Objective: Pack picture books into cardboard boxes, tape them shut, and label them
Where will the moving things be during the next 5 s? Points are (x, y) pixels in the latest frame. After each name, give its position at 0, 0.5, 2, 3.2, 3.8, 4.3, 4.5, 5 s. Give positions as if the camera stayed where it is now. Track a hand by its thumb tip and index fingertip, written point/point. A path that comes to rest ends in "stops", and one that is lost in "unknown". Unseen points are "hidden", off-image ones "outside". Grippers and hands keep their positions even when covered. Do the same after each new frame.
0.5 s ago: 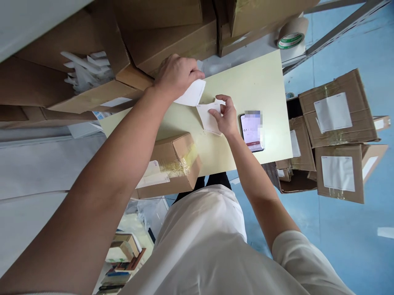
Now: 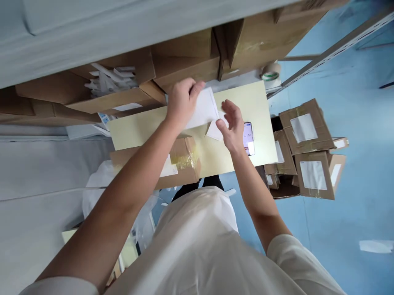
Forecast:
long white adhesive label: (202, 109) (149, 193) (61, 251) (175, 170) (113, 228) (142, 228) (147, 211) (151, 170)
left hand: (204, 81)/(196, 97) (146, 208)/(152, 192) (66, 268)/(76, 263) (97, 131)/(90, 119) (88, 236)/(101, 226) (117, 232)/(126, 224) (125, 215)/(132, 209) (132, 173)/(118, 166)
right hand: (217, 120)/(224, 102) (155, 216)/(148, 204) (93, 275)/(109, 259) (183, 187)/(185, 185) (138, 249)/(149, 225) (161, 233)/(172, 221) (164, 214)/(173, 206) (167, 167)/(173, 158)

